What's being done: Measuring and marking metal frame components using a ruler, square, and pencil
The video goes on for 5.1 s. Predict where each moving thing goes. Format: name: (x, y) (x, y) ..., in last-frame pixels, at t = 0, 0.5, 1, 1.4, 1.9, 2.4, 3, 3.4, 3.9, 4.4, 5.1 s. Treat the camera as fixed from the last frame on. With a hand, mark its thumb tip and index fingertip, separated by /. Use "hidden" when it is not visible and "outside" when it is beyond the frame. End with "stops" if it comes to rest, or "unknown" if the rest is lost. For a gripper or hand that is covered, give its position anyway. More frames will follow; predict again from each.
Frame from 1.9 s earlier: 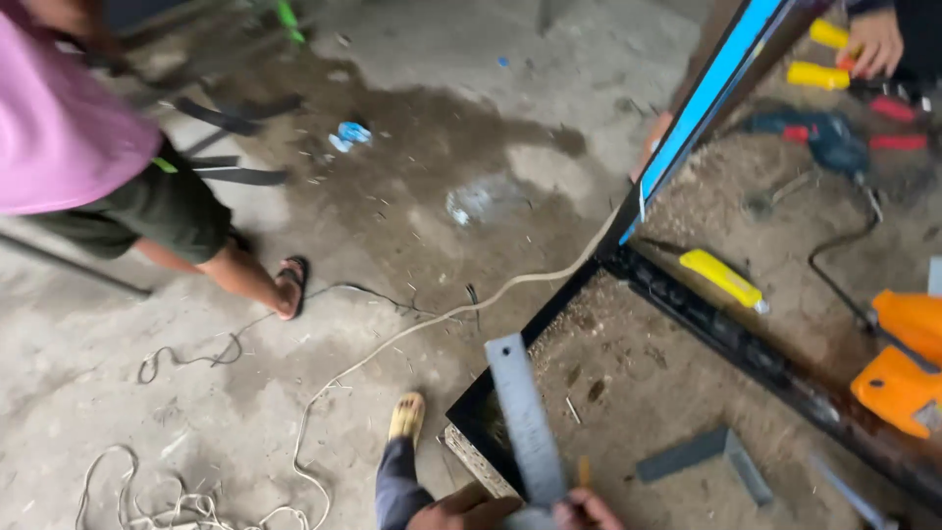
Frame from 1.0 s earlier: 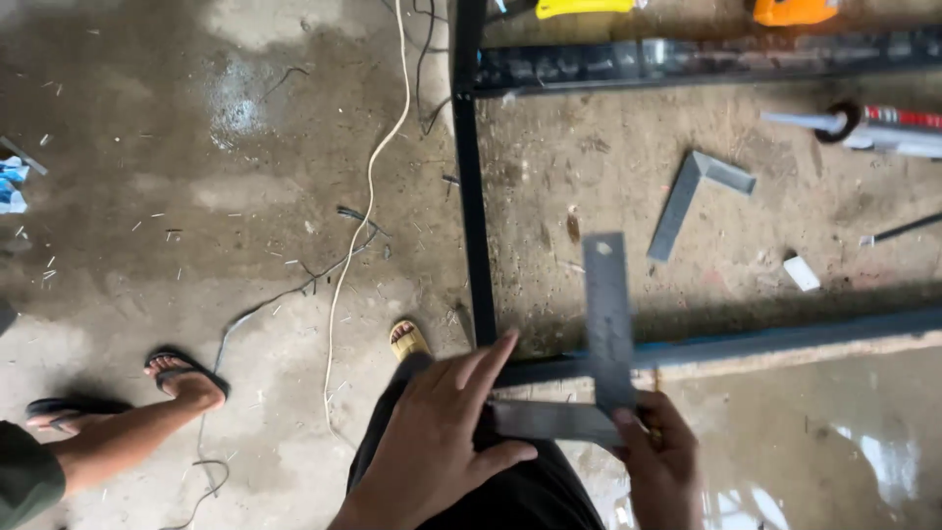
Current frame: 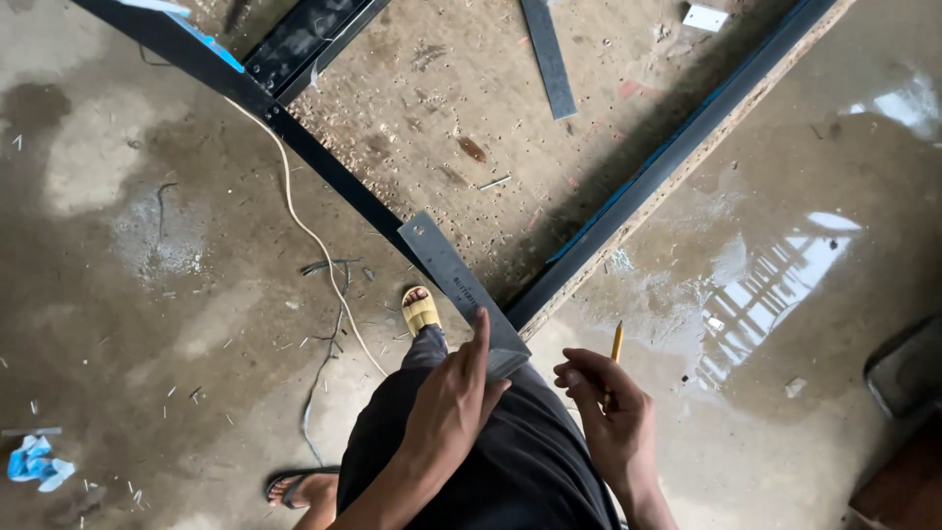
steel try square: (468, 297) (469, 313) (555, 354) (579, 339) (589, 360) (468, 299) (453, 274) (450, 278) (447, 274) (453, 272) (472, 257)
yellow pencil: (612, 365) (639, 353) (576, 382) (653, 342) (626, 375) (622, 440) (567, 385) (556, 376) (559, 371) (574, 375) (577, 352)
left hand: (516, 379)/(481, 310) (517, 387)/(491, 333) (485, 412)/(541, 347) (418, 376)/(483, 337) (526, 350)/(557, 315) (523, 360)/(524, 325) (521, 309)/(459, 321) (507, 302)/(463, 323) (500, 301)/(458, 317) (525, 300)/(470, 323) (492, 318)/(512, 272)
right hand: (570, 377)/(566, 355) (596, 377)/(592, 353) (550, 389)/(553, 395) (443, 434)/(440, 439) (397, 439)/(393, 441) (556, 412)/(597, 396) (536, 361)/(521, 364) (526, 355)/(516, 355) (526, 353)/(518, 346) (531, 357)/(523, 358) (532, 330)/(556, 316)

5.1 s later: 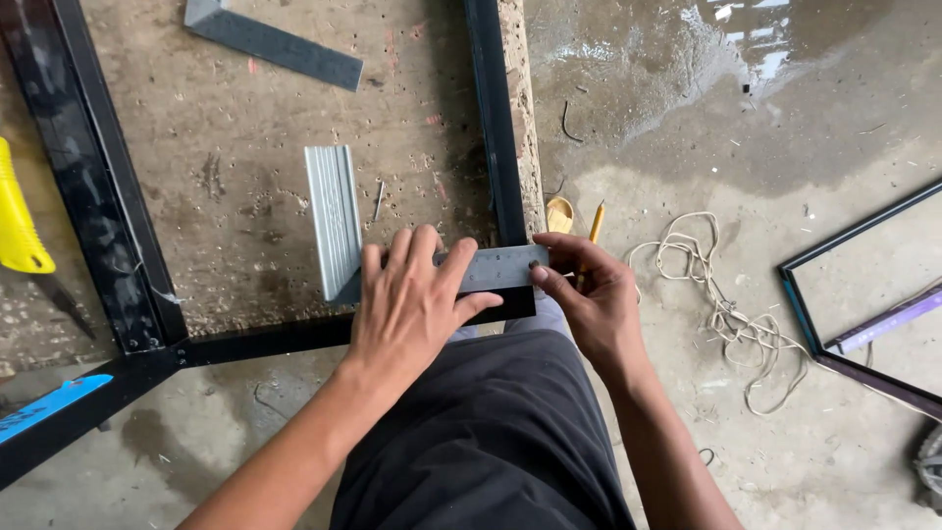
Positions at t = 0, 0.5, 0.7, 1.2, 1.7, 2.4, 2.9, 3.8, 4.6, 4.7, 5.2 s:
steel try square: (419, 277) (418, 281) (407, 283) (404, 287) (395, 287) stops
yellow pencil: (589, 247) (585, 241) (581, 237) (578, 235) (578, 236) (578, 233) (580, 235) (578, 306) (558, 296) stops
left hand: (490, 302)/(463, 250) (497, 276)/(479, 266) (500, 266)/(491, 267) (501, 270)/(492, 265) (496, 272)/(495, 268) (496, 274)/(498, 257) (496, 273)/(498, 254) stops
right hand: (532, 272)/(540, 236) (525, 273)/(536, 239) (525, 275)/(536, 244) (535, 271)/(533, 252) (534, 272)/(537, 256) (532, 273)/(536, 254) (533, 273)/(535, 252) (559, 315)/(558, 298) (539, 280)/(536, 293) stops

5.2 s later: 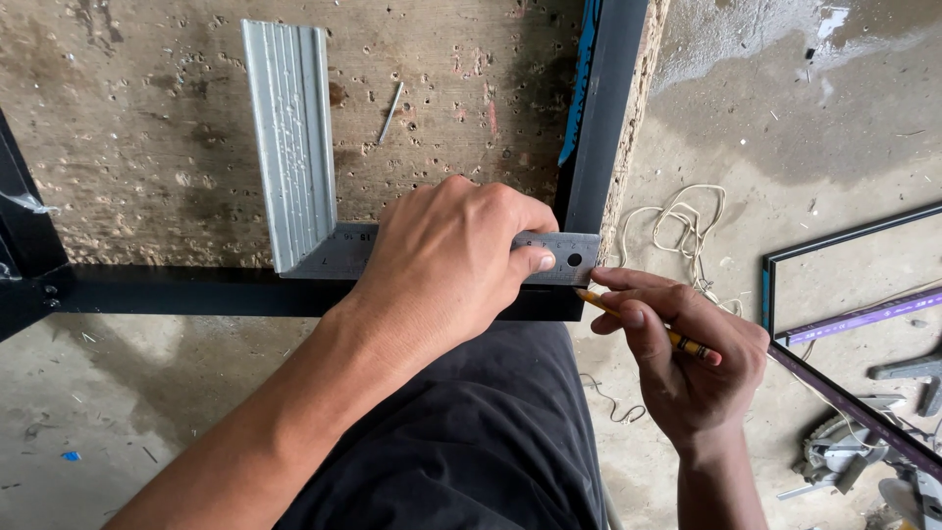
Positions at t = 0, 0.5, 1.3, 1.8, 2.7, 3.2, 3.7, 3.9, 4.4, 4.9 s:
steel try square: (397, 253) (398, 254) (397, 254) (395, 254) (396, 254) (340, 385) (446, 421) (479, 410) (500, 409) (522, 417)
yellow pencil: (651, 327) (653, 329) (648, 329) (646, 329) (644, 331) (725, 354) (756, 283) (777, 240) (696, 244) (590, 243)
left hand: (548, 259)/(551, 227) (547, 260)/(552, 231) (551, 257)/(549, 249) (547, 259)/(549, 247) (547, 259)/(546, 242) (574, 325)/(568, 260) (498, 347)/(485, 329) (506, 327)/(490, 314) (519, 312)/(508, 297) (543, 312)/(515, 294)
right hand: (631, 300)/(609, 304) (633, 298)/(610, 297) (626, 302)/(605, 296) (626, 297)/(606, 288) (622, 299)/(601, 286) (740, 351)/(676, 330) (728, 284)/(702, 297) (732, 249)/(717, 256) (618, 252)/(638, 271) (551, 272)/(551, 254)

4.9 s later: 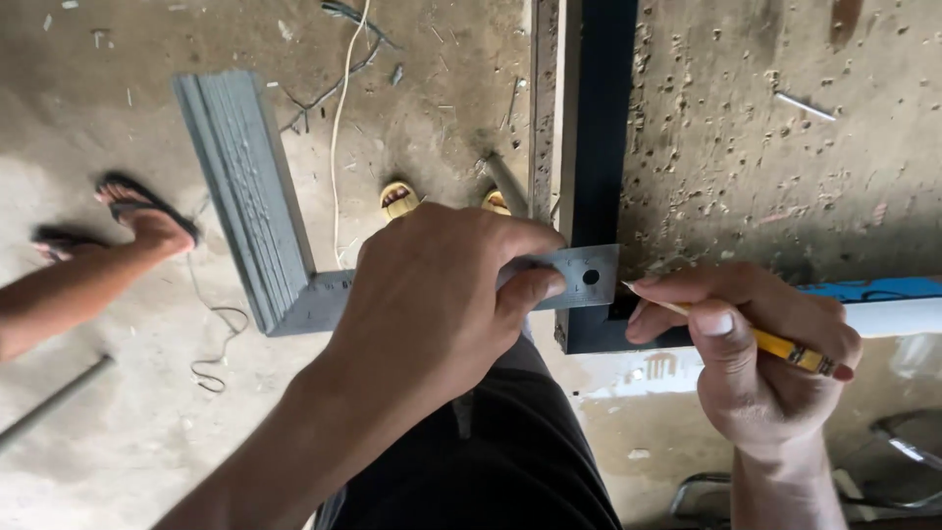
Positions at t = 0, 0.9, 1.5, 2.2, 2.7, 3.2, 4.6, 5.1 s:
steel try square: (383, 294) (377, 292) (370, 294) (372, 294) (369, 293) (370, 294) (553, 348) (510, 311)
yellow pencil: (743, 333) (768, 349) (710, 352) (695, 350) (688, 350) (687, 351) (590, 437) (595, 413)
left hand: (566, 290)/(563, 249) (563, 283)/(561, 243) (568, 283)/(561, 251) (571, 285)/(563, 266) (568, 286)/(559, 269) (566, 287)/(554, 277) (556, 357)/(537, 310) (542, 450)/(533, 325)
right hand: (706, 301)/(653, 285) (727, 327)/(674, 321) (649, 306)/(634, 315) (637, 306)/(623, 318) (630, 304)/(621, 319) (630, 307)/(620, 320) (545, 433)/(557, 398) (550, 408)/(578, 409)

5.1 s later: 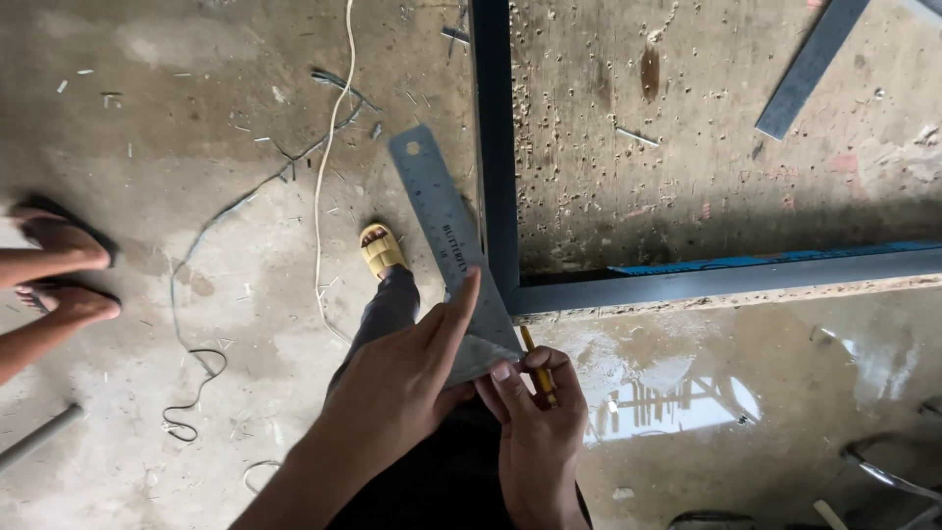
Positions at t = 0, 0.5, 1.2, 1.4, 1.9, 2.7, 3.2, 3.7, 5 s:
steel try square: (464, 280) (501, 268) (536, 251) (541, 252) (533, 247) (532, 244) (528, 242) (519, 244) (520, 241)
yellow pencil: (537, 368) (600, 411) (709, 373) (653, 319) (578, 280) (553, 284) (537, 289) (535, 299) (530, 303)
left hand: (490, 382)/(475, 275) (482, 354)/(526, 331) (504, 361)/(522, 316) (489, 340)/(526, 316) (496, 334)/(521, 315) (502, 332)/(516, 308) stops
right hand: (501, 365)/(525, 368) (572, 416)/(575, 413) (687, 372)/(675, 346) (652, 329)/(620, 297) (559, 267)/(553, 259) (529, 273)/(528, 267) (513, 280)/(508, 263) (511, 290)/(509, 274) (506, 293)/(508, 301)

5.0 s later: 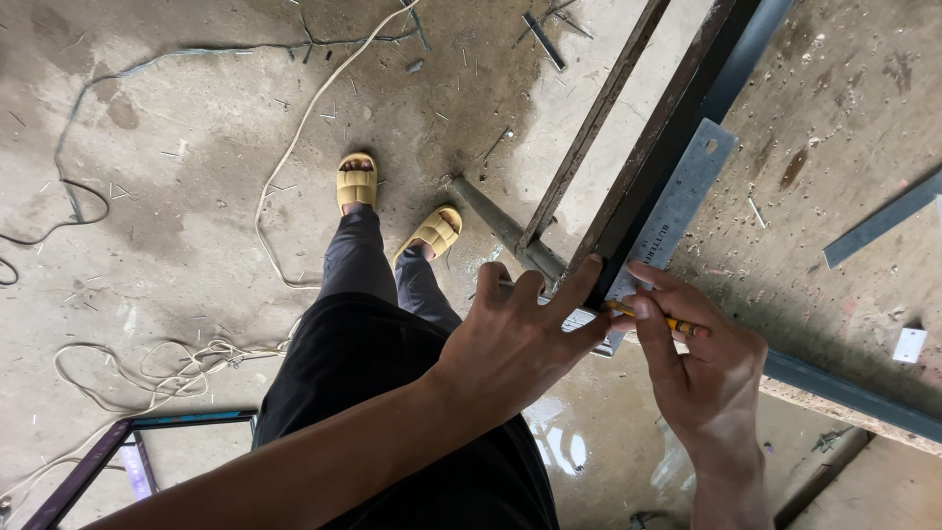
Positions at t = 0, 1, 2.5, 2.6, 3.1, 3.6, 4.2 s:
steel try square: (648, 259) (647, 258) (737, 355) (683, 361) (579, 286) (589, 251) (578, 258)
yellow pencil: (656, 319) (650, 324) (639, 464) (600, 445) (474, 317) (471, 293) (468, 290)
left hand: (583, 334)/(605, 312) (594, 339)/(610, 312) (619, 316)/(719, 339) (600, 286)/(672, 338) (525, 211)/(579, 261) (506, 195)/(575, 285) (500, 185)/(564, 284)
right hand: (643, 301)/(621, 308) (631, 309)/(614, 321) (660, 479)/(608, 441) (607, 432)/(582, 403) (491, 270)/(476, 298) (519, 245)/(479, 277) (500, 238)/(470, 276)

